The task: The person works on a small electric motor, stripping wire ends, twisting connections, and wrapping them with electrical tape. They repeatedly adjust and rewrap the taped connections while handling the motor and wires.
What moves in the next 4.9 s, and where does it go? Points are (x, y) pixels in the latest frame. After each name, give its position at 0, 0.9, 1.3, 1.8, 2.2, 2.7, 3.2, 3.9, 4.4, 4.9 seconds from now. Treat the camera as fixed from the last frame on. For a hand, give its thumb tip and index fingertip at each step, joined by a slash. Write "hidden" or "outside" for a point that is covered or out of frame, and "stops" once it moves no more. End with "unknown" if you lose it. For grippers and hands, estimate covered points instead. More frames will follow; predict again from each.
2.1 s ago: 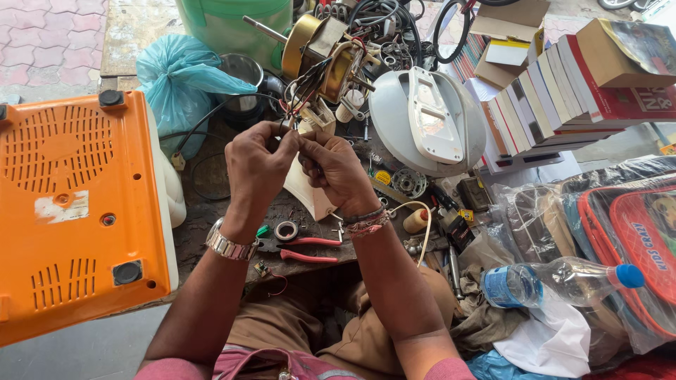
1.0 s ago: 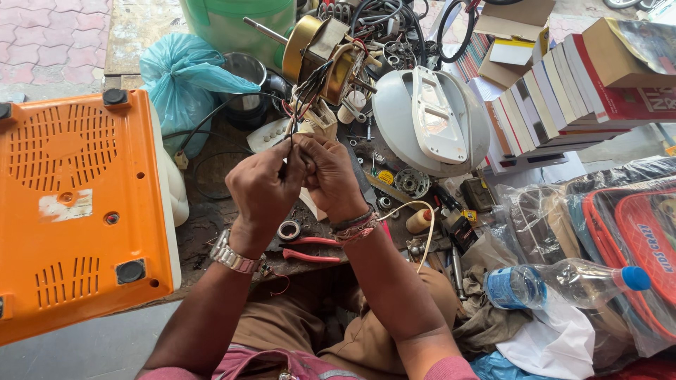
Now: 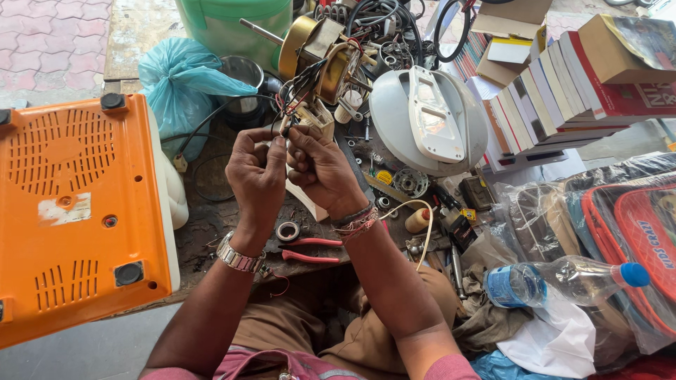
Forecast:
roll of black electrical tape: (287, 232) (287, 232) (287, 232) (287, 232) (287, 232) (287, 232) (290, 232) (297, 208) (316, 203) (288, 220)
black power cord: (217, 112) (216, 112) (216, 111) (215, 111) (217, 113) (241, 154) (248, 154) stops
left hand: (279, 137)/(277, 135) (276, 139)/(279, 131) (274, 139)/(280, 134) (276, 139)/(282, 133) (280, 158)/(253, 122) (281, 176)/(265, 150) (285, 225)/(281, 213) (300, 223)/(296, 215) (315, 222)/(317, 206) (311, 223)/(300, 228)
right hand: (300, 131)/(292, 132) (292, 141)/(282, 141) (290, 141)/(284, 151) (293, 136)/(281, 140) (302, 134)/(290, 138) (304, 133)/(293, 140) (316, 154)/(309, 173) (345, 205)/(347, 193) (331, 200)/(327, 193) (347, 197)/(342, 196)

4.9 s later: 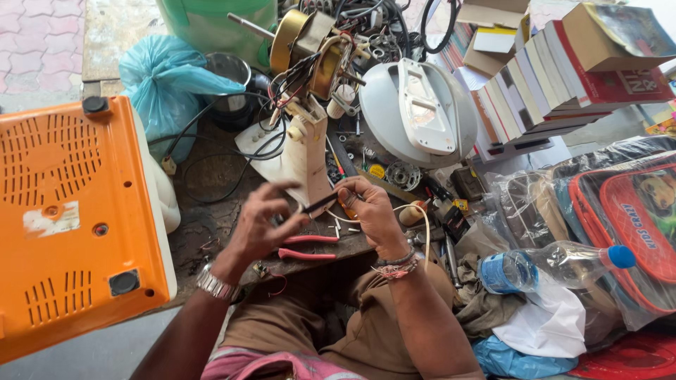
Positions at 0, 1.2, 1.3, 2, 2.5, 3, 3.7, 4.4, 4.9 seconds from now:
brass fan motor with wires on white stand: (311, 53) (311, 53) (311, 53) (311, 53) (311, 53) (311, 53) (301, 55) (294, 49) (297, 48)
roll of black electrical tape: (281, 218) hidden hidden (273, 250) (272, 247) stops
strip of black electrical tape: (320, 204) hidden hidden hidden (314, 210) (316, 169) (319, 88) hidden hidden
left hand: (304, 220)/(293, 226) (311, 242)/(310, 230) (309, 242)/(308, 235) (265, 227)/(270, 232) (293, 244)/(296, 206) (249, 120)/(239, 104) (326, 234)/(332, 217) (278, 114)/(277, 103) (273, 119)/(274, 104)
right hand: (340, 192)/(335, 191) (310, 241)/(309, 226) (310, 246)/(310, 236) (373, 225)/(371, 241) (321, 235)/(316, 204) (329, 197)/(361, 152) (319, 133)/(308, 94) (258, 137)/(244, 83) (283, 130)/(273, 75)

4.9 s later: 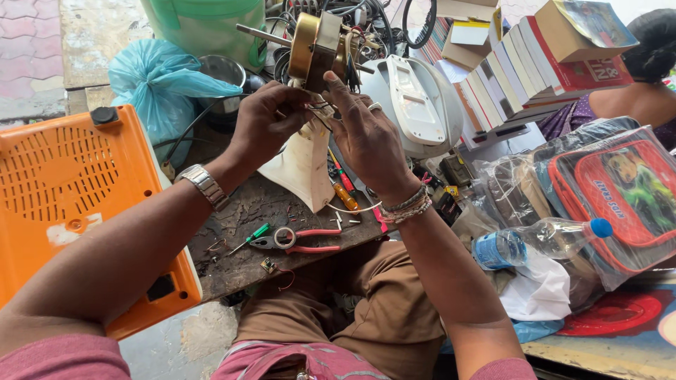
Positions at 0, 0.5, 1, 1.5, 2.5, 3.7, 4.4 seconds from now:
brass fan motor with wires on white stand: (321, 51) (321, 48) (331, 49) (335, 49) (328, 54) stops
left hand: (310, 115)/(311, 102) (315, 113)/(320, 102) (316, 122)/(317, 119) (320, 119)/(322, 107) (314, 118)/(322, 115) (311, 121)/(312, 121) (312, 116)/(314, 117)
right hand: (327, 124)/(333, 75) (327, 114)/(323, 78) (332, 118)/(333, 75) (325, 126)/(330, 71) (332, 111)/(337, 84) (312, 117)/(339, 64) (336, 125)/(330, 117)

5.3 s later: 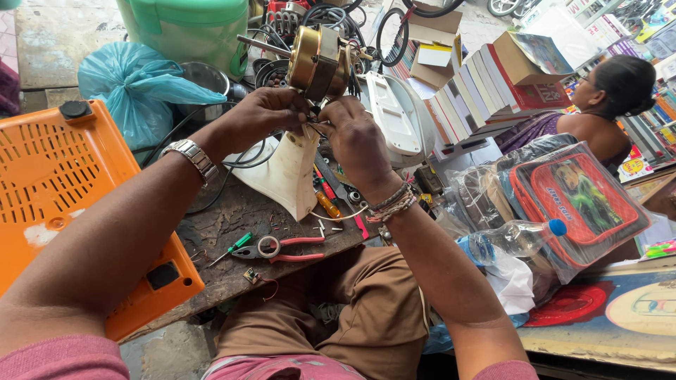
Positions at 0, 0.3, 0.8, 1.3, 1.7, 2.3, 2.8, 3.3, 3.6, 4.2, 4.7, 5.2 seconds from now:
left hand: (301, 118)/(307, 118) (302, 117)/(308, 118) (305, 122)/(311, 119) (307, 124)/(311, 121) (304, 117)/(312, 117) (305, 126)/(312, 121) (306, 112)/(312, 114) (306, 122)/(314, 118) (311, 128)/(308, 120) (304, 112)/(311, 115) (307, 119)/(316, 115) (304, 113)/(312, 114)
right hand: (323, 129)/(323, 118) (328, 122)/(318, 107) (315, 112)/(320, 113) (317, 102)/(327, 110) (321, 117)/(333, 112) (326, 127)/(327, 120) (319, 130)/(323, 109) (316, 110)/(322, 110) (315, 110)/(319, 105) (319, 123)/(316, 112) stops

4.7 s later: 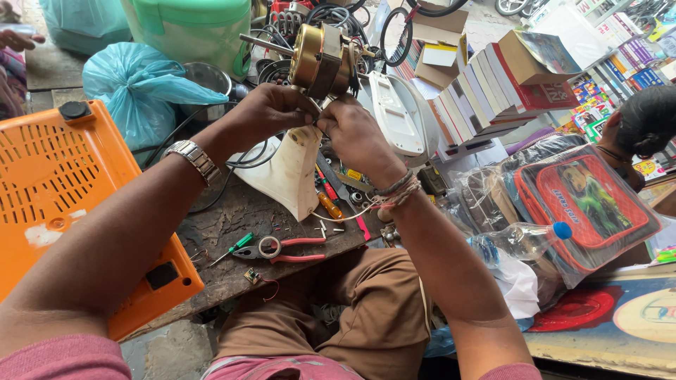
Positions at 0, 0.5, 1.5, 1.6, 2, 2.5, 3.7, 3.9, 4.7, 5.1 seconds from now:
right hand: (320, 122)/(323, 120) (317, 125)/(315, 110) (309, 111)/(319, 109) (311, 110)/(317, 106) (313, 108)/(312, 96) (316, 122)/(314, 113) (326, 116)/(318, 106) (324, 119)/(319, 111) (320, 117)/(320, 109) (322, 113)/(326, 112)

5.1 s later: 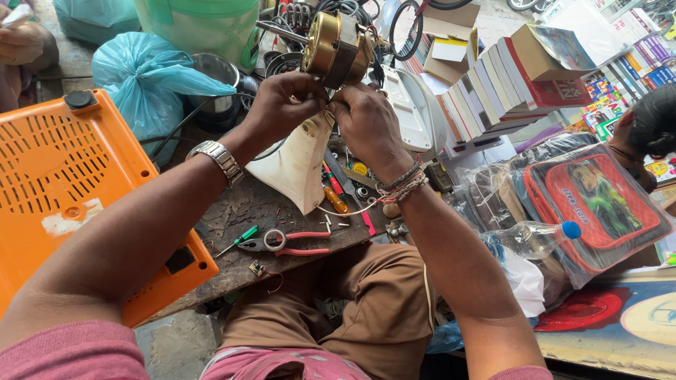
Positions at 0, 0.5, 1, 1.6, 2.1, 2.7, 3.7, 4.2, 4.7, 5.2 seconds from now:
brass fan motor with wires on white stand: (338, 49) (341, 49) (330, 51) (327, 50) (328, 50) (330, 49) (326, 47) (325, 51) (332, 55) (332, 55)
left hand: (322, 102)/(325, 98) (327, 112)/(332, 107) (320, 111)/(323, 112) (314, 98)/(317, 100) (319, 107)/(313, 103) (326, 113)/(317, 112) (320, 113)/(310, 113) (330, 106)/(320, 106) (307, 57)/(289, 74) (199, 96)/(178, 89)
right hand: (332, 105)/(337, 104) (339, 107)/(339, 103) (336, 102)/(337, 98) (333, 104)/(334, 99) (333, 100)/(338, 98) (334, 108)/(335, 103) (373, 104)/(375, 102) (366, 198)/(368, 196) (362, 209)/(364, 205) (363, 213)/(365, 209)

